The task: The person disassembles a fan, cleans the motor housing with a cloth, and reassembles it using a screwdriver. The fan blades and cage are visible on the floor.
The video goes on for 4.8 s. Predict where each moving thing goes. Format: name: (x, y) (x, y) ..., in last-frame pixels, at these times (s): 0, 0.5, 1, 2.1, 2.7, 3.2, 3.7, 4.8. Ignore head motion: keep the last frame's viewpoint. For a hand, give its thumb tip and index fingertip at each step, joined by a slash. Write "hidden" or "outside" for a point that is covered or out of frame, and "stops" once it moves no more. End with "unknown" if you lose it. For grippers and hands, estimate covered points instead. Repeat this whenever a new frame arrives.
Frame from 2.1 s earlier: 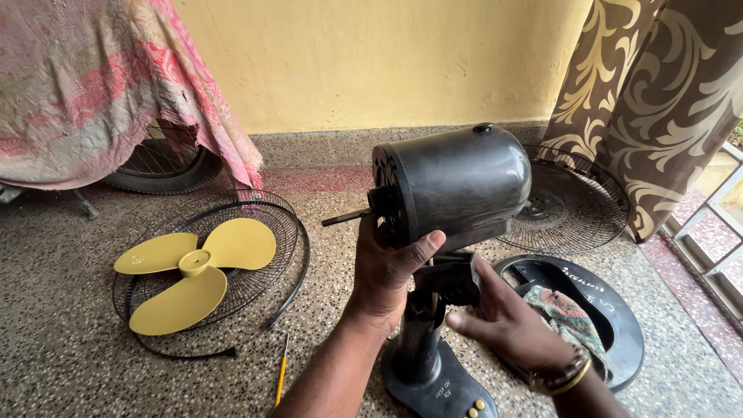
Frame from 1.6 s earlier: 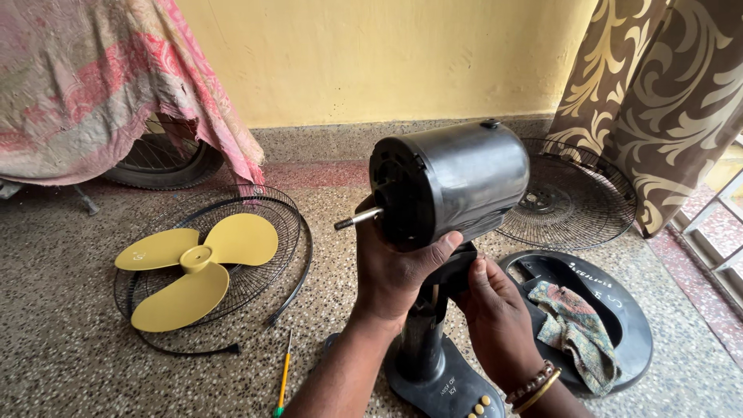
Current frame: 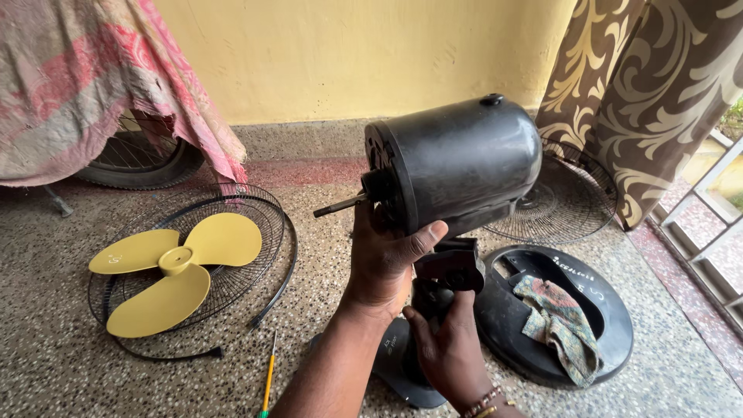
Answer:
black fan motor housing: (455, 168) (432, 154) (431, 177) (441, 182) (440, 184) (443, 184) (451, 188) (466, 194)
black fan stand with yellow buttons: (420, 346) (418, 324) (397, 318) (418, 332) stops
multicolored cleaning cloth: (558, 324) (558, 324) (558, 324) (550, 298) (460, 283) (528, 298) (480, 268) (515, 135)
left hand: (442, 235)/(415, 181) (424, 221)/(401, 166) (426, 227)/(406, 185) (446, 223)/(429, 193) (447, 223)/(431, 193) (451, 222)/(434, 193) (452, 232)/(433, 191) (469, 247)/(428, 192)
right hand: (405, 316)/(438, 277) (402, 327)/(428, 282) (384, 314)/(400, 282) (577, 260)/(574, 270) (464, 313)/(460, 297) (542, 268)/(528, 255) (444, 276)/(463, 262) (478, 131)/(472, 157)

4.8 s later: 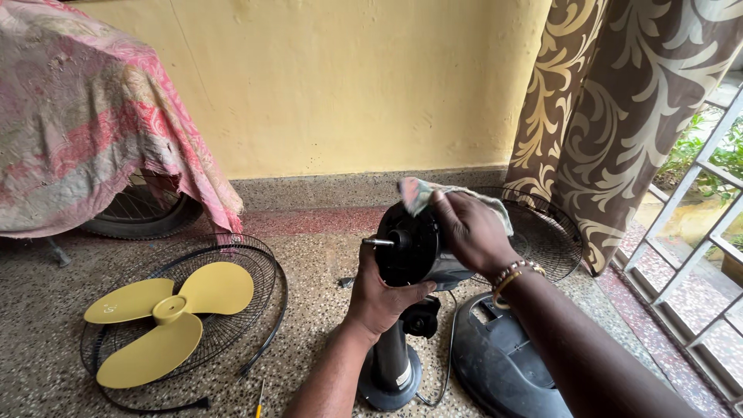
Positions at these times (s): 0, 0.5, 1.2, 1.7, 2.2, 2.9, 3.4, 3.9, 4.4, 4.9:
black fan motor housing: (432, 242) (424, 232) (418, 233) (431, 236) (440, 241) (435, 240) (424, 233) (409, 227) (425, 235) (432, 240)
multicolored cleaning cloth: (453, 200) (421, 261) (450, 311) (431, 293) (446, 293) (496, 324) (431, 279) (424, 268) (436, 282) (438, 285)
left hand: (435, 286)/(403, 240) (416, 270)/(399, 229) (404, 274)/(391, 234) (408, 272)/(392, 240) (418, 279)/(400, 249) (420, 284)/(395, 246) (408, 277)/(383, 234) (409, 268)/(383, 234) (430, 282)/(399, 236) (439, 289)/(411, 241)
right hand: (436, 193)/(437, 211) (434, 301)/(425, 290) (470, 301)/(445, 287) (426, 320)/(426, 296) (424, 345)/(445, 325) (534, 296)/(513, 301) (399, 342)/(401, 324) (405, 331)/(413, 309) (422, 318)/(424, 303) (421, 320)/(430, 297)

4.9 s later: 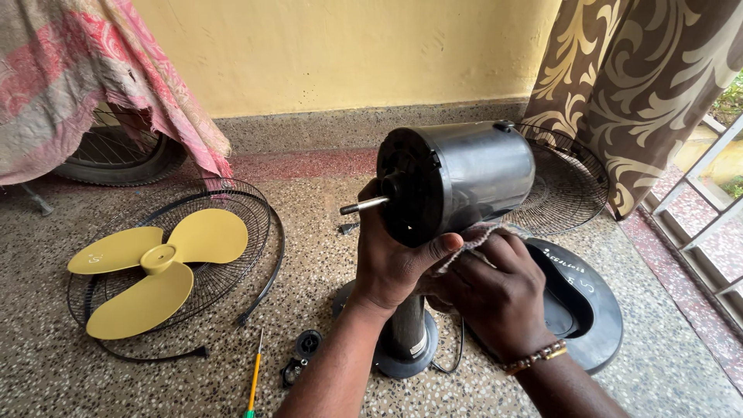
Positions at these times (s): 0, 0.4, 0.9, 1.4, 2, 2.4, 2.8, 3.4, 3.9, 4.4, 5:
black fan motor housing: (454, 181) (448, 174) (457, 174) (451, 177) (474, 189) stops
multicolored cleaning cloth: (468, 243) (477, 238) (491, 260) (520, 266) (473, 280) (478, 264) (458, 280) (467, 277) (495, 300) (491, 260) (480, 278)
left hand: (464, 245)/(425, 182) (456, 235)/(428, 179) (460, 233)/(422, 175) (448, 240)/(403, 173) (472, 259)/(417, 167) (464, 252)/(416, 170) (467, 258)/(424, 177) (465, 262)/(422, 177) (470, 263)/(426, 172) stops
right hand: (435, 279)/(448, 252) (445, 267)/(465, 255) (519, 235)/(510, 226) (545, 238)/(528, 248) (461, 298)/(466, 273) (453, 304)/(459, 283) (458, 284)/(464, 253) (459, 299)/(463, 263) (539, 260)/(509, 252) (464, 293)/(478, 263) (449, 294)/(466, 278)

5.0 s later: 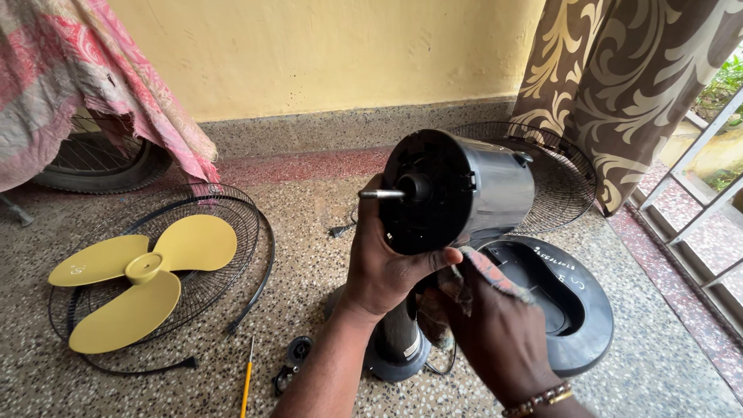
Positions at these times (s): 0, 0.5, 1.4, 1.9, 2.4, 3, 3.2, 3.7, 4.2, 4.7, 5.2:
black fan motor housing: (456, 192) (456, 192) (493, 192) (444, 193) (423, 183) (384, 176) (380, 177) (373, 171) (369, 160) (373, 162) (361, 168)
multicolored cleaning cloth: (470, 279) (479, 283) (426, 345) (436, 323) (432, 299) (422, 281) (414, 284) (433, 292) (520, 277) (423, 297) (427, 289)
left hand: (458, 260)/(406, 173) (461, 257)/(420, 179) (435, 242)/(416, 182) (357, 193)/(403, 171) (334, 193)/(385, 165) (328, 212)/(331, 179) (313, 222)/(326, 196) (295, 208)/(355, 180) (306, 198)/(364, 179) (301, 200)/(358, 172) (295, 210)/(368, 183)
right hand: (440, 296)/(456, 279) (495, 259)/(481, 256) (424, 286)/(442, 253) (412, 321)/(426, 252) (397, 338)/(411, 252) (414, 302)/(408, 267) (385, 326)/(402, 265) (428, 335)/(419, 315) (516, 281)/(530, 281) (410, 339)/(421, 313) (414, 328)/(426, 307)

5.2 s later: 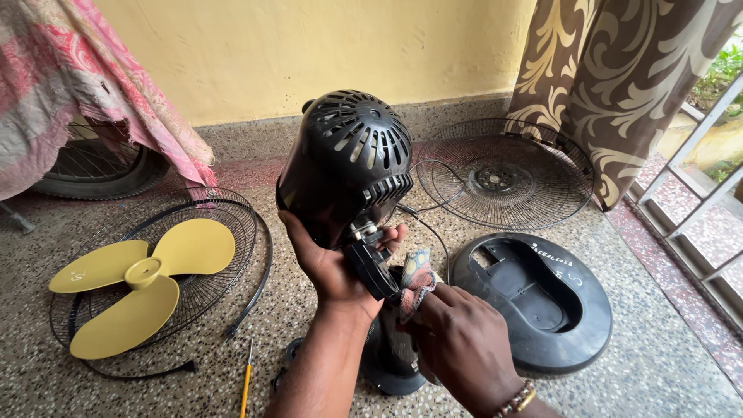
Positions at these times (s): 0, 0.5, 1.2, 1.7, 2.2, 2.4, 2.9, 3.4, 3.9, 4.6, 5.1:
black fan motor housing: (345, 166) (365, 162) (368, 164) (341, 164) (367, 162) (372, 162) (363, 166) (383, 165) (391, 171) (396, 173) (412, 185)
black fan stand with yellow buttons: (391, 352) (391, 352) (391, 352) (391, 352) (391, 352) (391, 352) (393, 341) (406, 356) (374, 401) stops
multicolored cleaning cloth: (417, 287) (451, 314) (410, 266) (409, 297) (409, 299) (411, 301) (435, 280) (445, 292) (497, 306) (445, 287) (435, 303)
left hand: (278, 211)/(353, 181) (291, 203)/(368, 179) (293, 203)/(372, 181) (278, 205)/(341, 182) (305, 199)/(360, 183) (321, 191)/(360, 181) (357, 199)/(363, 183) (377, 201)/(356, 179) (386, 201)/(375, 186) (387, 199)/(393, 189) (403, 215)/(403, 201)
right hand: (404, 327)/(416, 306) (490, 260)/(464, 268) (390, 318)/(393, 286) (402, 320)/(406, 294) (399, 327)/(421, 317) (392, 324)/(408, 293) (389, 300)/(446, 257) (414, 331)/(411, 262) (566, 266)/(547, 267) (403, 334)/(409, 323) (407, 355)/(416, 358)

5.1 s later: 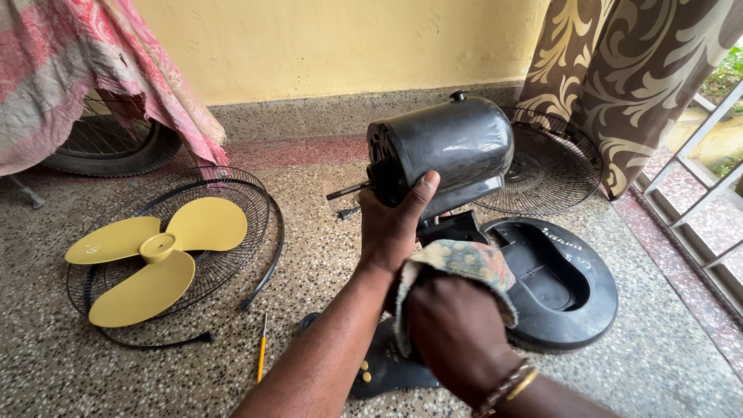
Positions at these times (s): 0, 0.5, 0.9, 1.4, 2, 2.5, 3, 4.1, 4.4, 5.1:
black fan motor housing: (441, 154) (434, 146) (431, 146) (404, 138) (391, 133) (410, 139) (407, 145) (400, 147) (396, 148) (399, 153)
black fan stand with yellow buttons: (395, 358) (395, 358) (395, 358) (411, 312) (413, 303) stops
multicolored cleaning cloth: (459, 267) (549, 275) (549, 281) (560, 288) stops
small metal spring: hidden hidden hidden hidden hidden hidden (470, 230) (449, 229) (446, 229) (448, 235)
left hand: (434, 181)/(430, 171) (424, 171)/(423, 158) (420, 172)/(419, 162) (401, 173)/(359, 159) (400, 169)/(350, 151) (416, 177)/(367, 144) (429, 162)/(361, 164) (438, 166)/(351, 164) (428, 165)/(344, 165) (434, 171)/(347, 169)
right hand: (427, 319)/(435, 322) (525, 280)/(529, 260) (535, 266)/(559, 250) (401, 303)/(429, 263) (353, 342)/(356, 331) (337, 367)/(330, 355) (481, 246)/(488, 227) (460, 234)/(461, 230) (463, 232)/(464, 228) (468, 238)/(473, 247)

